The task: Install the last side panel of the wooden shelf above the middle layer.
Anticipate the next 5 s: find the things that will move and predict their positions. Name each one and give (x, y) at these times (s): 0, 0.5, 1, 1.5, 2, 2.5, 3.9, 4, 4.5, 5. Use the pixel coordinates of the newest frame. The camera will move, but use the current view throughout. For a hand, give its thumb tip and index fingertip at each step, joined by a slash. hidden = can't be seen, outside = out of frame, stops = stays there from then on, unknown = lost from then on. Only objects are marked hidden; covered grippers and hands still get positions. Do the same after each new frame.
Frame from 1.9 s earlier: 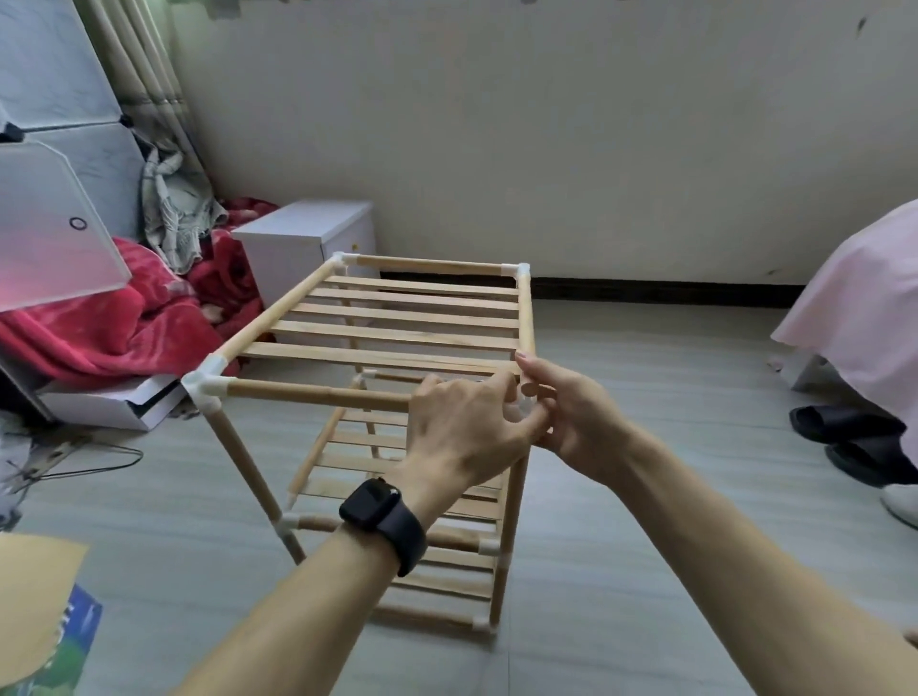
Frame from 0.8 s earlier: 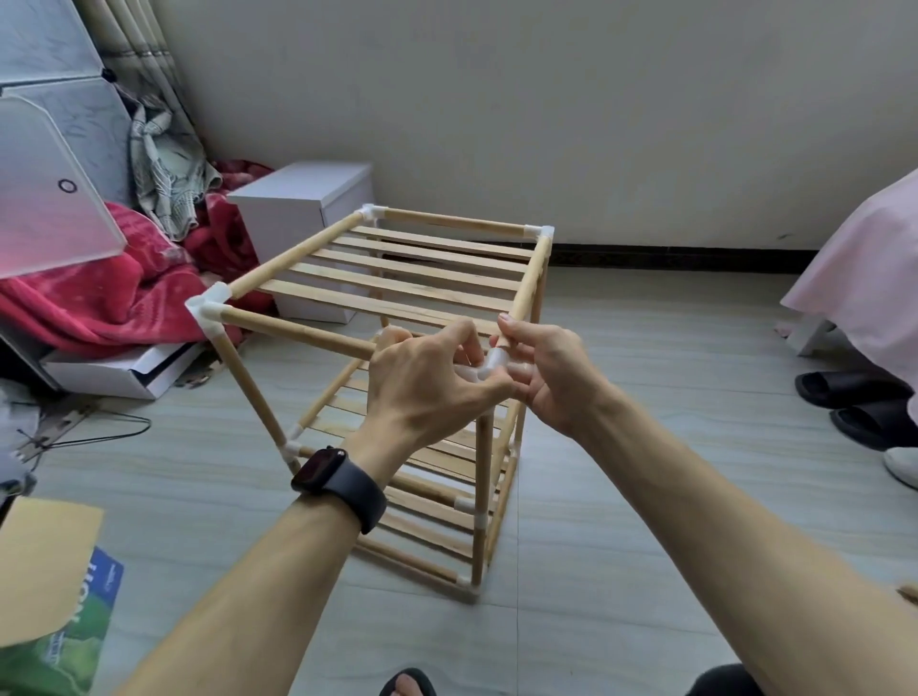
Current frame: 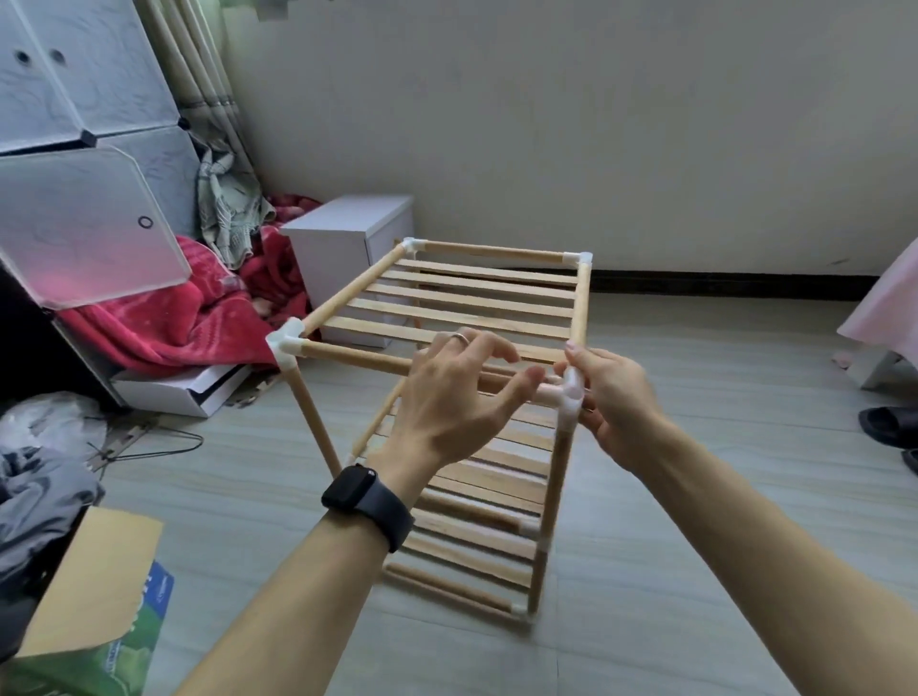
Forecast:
wooden slatted shelf: (452, 409) (508, 419) (550, 419) (558, 414) (560, 417) (553, 421) (546, 422) (544, 425) (532, 426) (536, 431)
left hand: (537, 370)/(513, 362) (380, 367)/(389, 361) (568, 386)/(566, 411) (598, 378)/(585, 396) (564, 360)/(568, 387) (532, 355)/(551, 385) (413, 334)/(417, 349) (416, 340)/(417, 357) (396, 356)/(406, 369) (394, 338)/(383, 340)
right hand: (568, 343)/(552, 356) (614, 344)/(643, 321) (562, 413)/(565, 411) (599, 387)/(579, 401) (610, 383)/(597, 401) (623, 367)/(609, 389) (691, 340)/(684, 346) (693, 341)/(687, 346) (676, 342)/(667, 345) (710, 308)/(654, 349)

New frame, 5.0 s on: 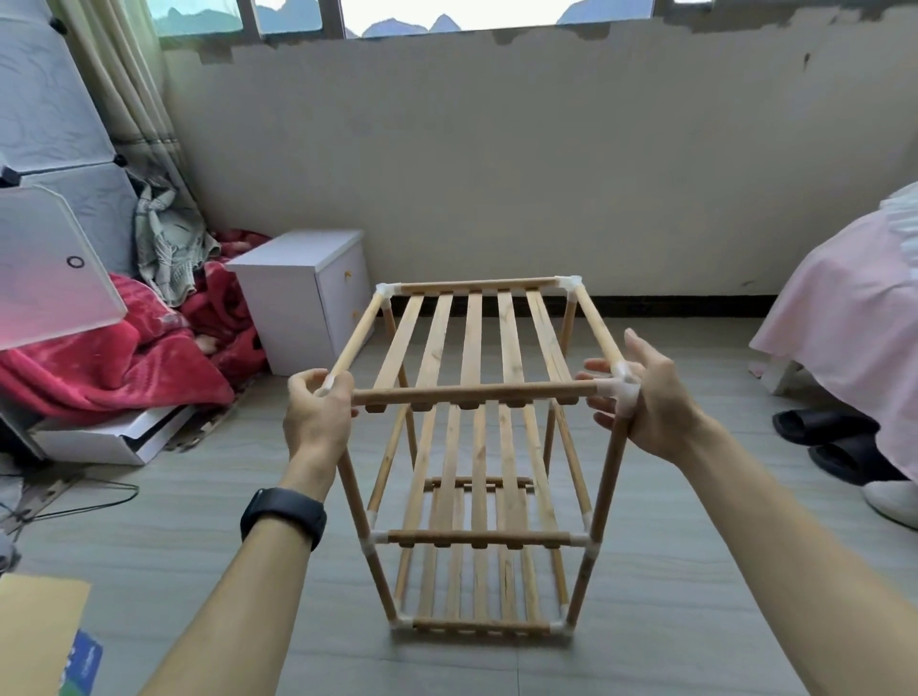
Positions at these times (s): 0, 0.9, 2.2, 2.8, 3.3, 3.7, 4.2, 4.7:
wooden slatted shelf: (479, 452) (474, 446) (463, 458) (463, 458) (455, 458) (447, 458) (443, 456) (434, 458)
left hand: (340, 372)/(330, 373) (440, 366)/(349, 368) (565, 373)/(534, 386) (569, 372)/(537, 379) (560, 372)/(529, 378) (541, 370)/(516, 369) (539, 365)/(510, 368) (494, 403)/(481, 358)
right hand: (621, 332)/(580, 370) (581, 368)/(562, 387) (645, 332)/(593, 366) (642, 335)/(601, 346) (650, 331)/(592, 373) (612, 348)/(576, 352) (625, 342)/(581, 364) (525, 408)/(522, 373)

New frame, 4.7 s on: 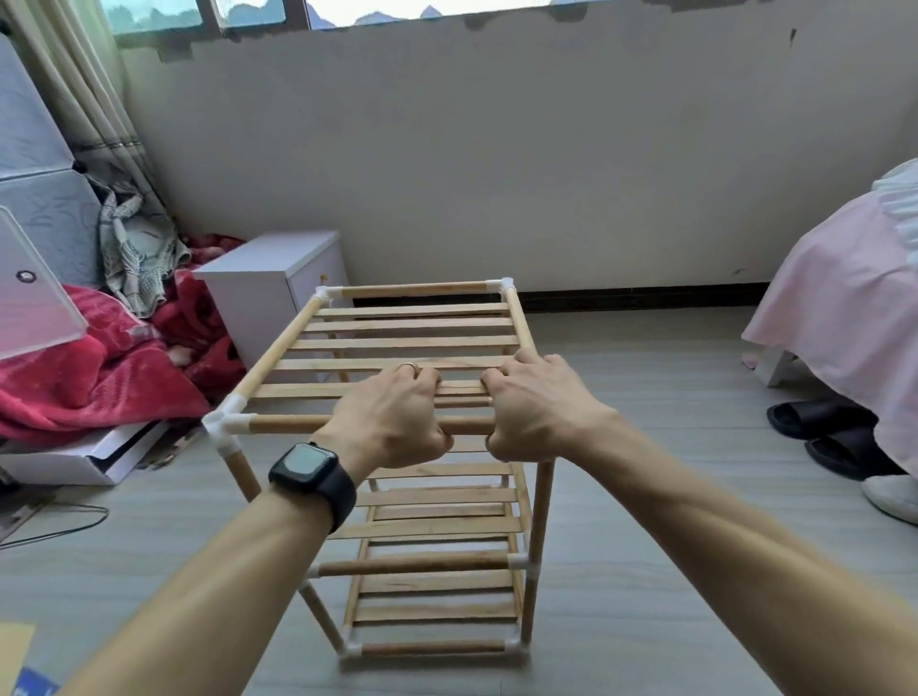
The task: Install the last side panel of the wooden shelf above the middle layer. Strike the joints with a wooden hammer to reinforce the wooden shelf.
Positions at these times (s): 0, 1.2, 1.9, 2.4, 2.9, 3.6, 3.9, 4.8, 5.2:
wooden slatted shelf: (412, 471) (404, 471) (387, 462) (390, 439) (400, 448) (389, 453) stops
small wooden hammer: outside outside outside outside outside outside outside (786, 660) (721, 549)
left hand: (452, 424)/(440, 372) (413, 430)/(411, 387) (500, 471)/(463, 418) (467, 458)/(450, 423) (454, 435)/(441, 429) (574, 547)/(582, 487) (594, 617)/(591, 562) outside/(629, 681) (641, 562)/(649, 540)
right hand: (485, 428)/(484, 387) (445, 427)/(452, 389) (464, 387)/(464, 406) (458, 394)/(458, 410) (479, 405)/(479, 405) (628, 509)/(624, 499) (749, 653)/(750, 641) outside (711, 594)/(709, 610)

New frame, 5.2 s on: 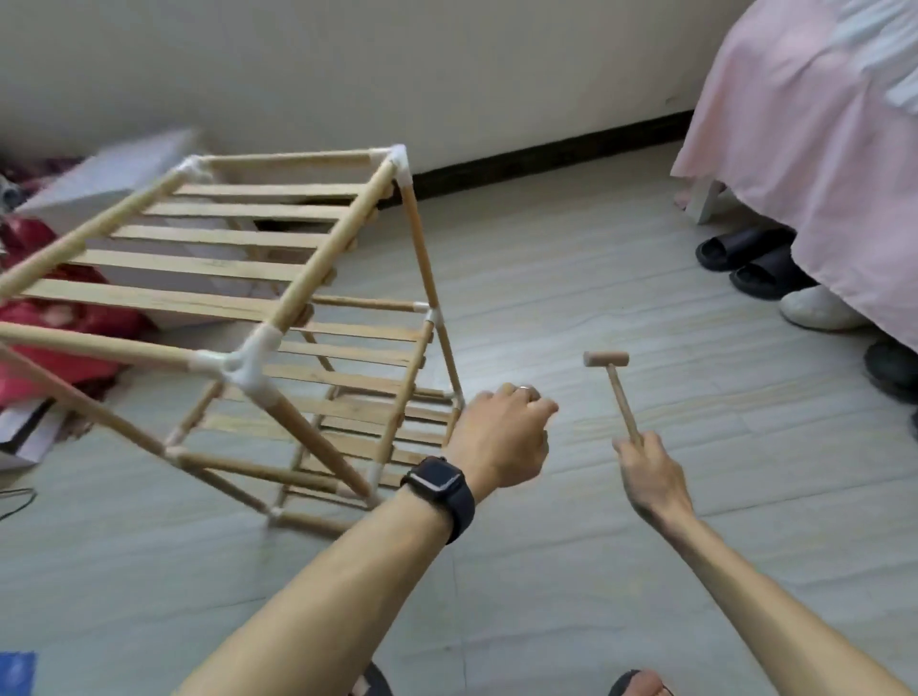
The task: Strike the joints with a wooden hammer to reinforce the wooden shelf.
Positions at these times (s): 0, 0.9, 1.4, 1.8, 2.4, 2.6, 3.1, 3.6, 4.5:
wooden slatted shelf: (294, 366) (298, 375) (282, 395) (249, 403) (201, 440) (239, 427) (232, 426) (235, 425) (246, 414)
small wooden hammer: (620, 396) outside (106, 108) (197, 191) outside outside outside outside outside
left hand: (541, 426)/(552, 403) (146, 330)/(193, 352) (228, 307)/(248, 356) (237, 305)/(254, 351) (46, 429)/outside (123, 459)/(141, 456) (126, 460)/(158, 465) (130, 456)/(159, 463) (141, 452)/(169, 453)
right hand: (621, 438)/(621, 453) (285, 153)/(267, 146) outside/(189, 30) (240, 62)/(291, 133) outside outside outside outside outside

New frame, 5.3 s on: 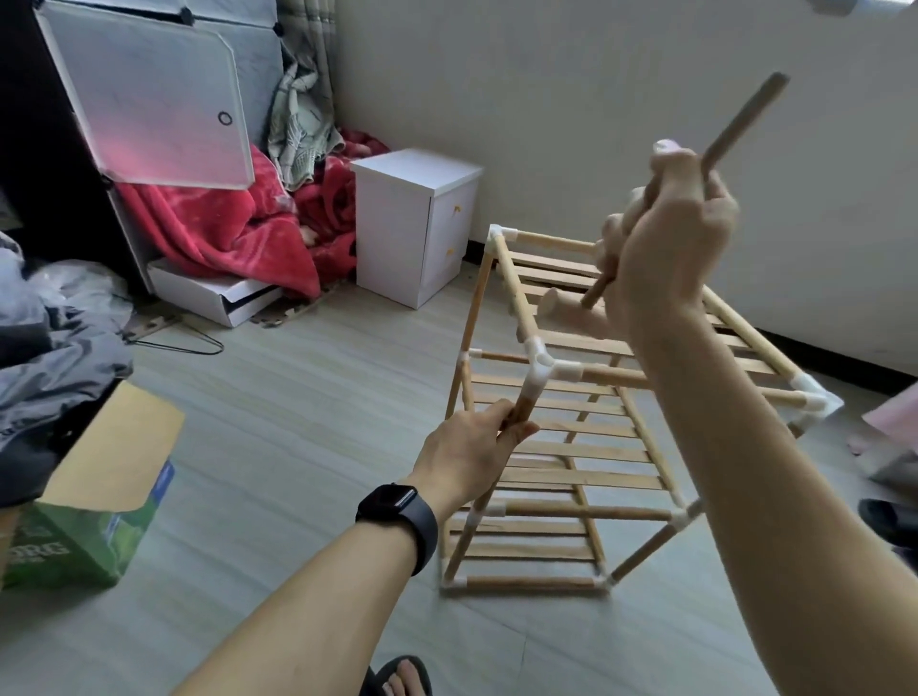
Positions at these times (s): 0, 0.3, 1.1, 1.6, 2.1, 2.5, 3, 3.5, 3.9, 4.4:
wooden slatted shelf: (581, 416) (582, 417) (585, 417) (592, 414) (635, 401) (656, 413) (661, 424) (657, 421) (690, 448) (740, 464)
small wooden hammer: (648, 212) (641, 213) (621, 207) (623, 264) (788, 362) (798, 419) (792, 347) (726, 395) (863, 379) (870, 368)
left hand: (531, 418)/(517, 426) (531, 414)/(519, 424) (534, 414)/(521, 426) (538, 413)/(526, 422) (631, 417)/(619, 424) (666, 406)/(647, 426) (653, 405)/(641, 419) (654, 405)/(643, 415) (727, 459)/(755, 444) (573, 347)/(562, 346)
right hand: (633, 168)/(640, 202) (606, 165)/(620, 205) (600, 155)/(608, 198) (606, 217)/(609, 254) (787, 380)/(754, 355) (818, 466)/(779, 436) (821, 400)/(789, 411) (779, 409)/(755, 427) (823, 420)/(833, 428) (835, 413)/(852, 412)

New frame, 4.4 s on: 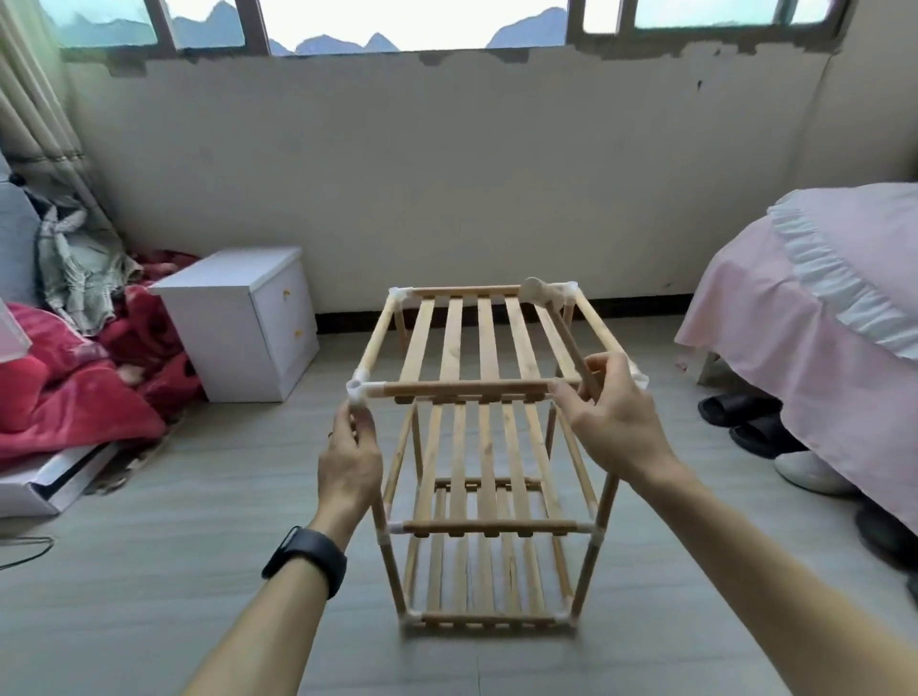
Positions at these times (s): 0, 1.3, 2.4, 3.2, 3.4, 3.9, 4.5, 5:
wooden slatted shelf: (488, 452) (489, 453) (489, 453) (423, 453) (421, 455) (435, 451) (463, 438) (433, 449)
small wooden hammer: (564, 333) (512, 359) (574, 359) (404, 406) (403, 367) (442, 368) (622, 363) (565, 349)
left hand: (364, 402)/(368, 400) (363, 404)/(366, 360) (492, 383)/(490, 338) (373, 429)/(382, 439) (376, 429)/(382, 439) (386, 435)/(392, 446) (383, 451)/(392, 467) (335, 459)/(288, 441)
right hand: (557, 375)/(570, 369) (532, 397)/(521, 408) (598, 389)/(586, 405) (440, 422)/(440, 433) (437, 403)/(437, 414) (480, 405)/(474, 422) (620, 385)/(604, 394) (571, 387)/(554, 403)

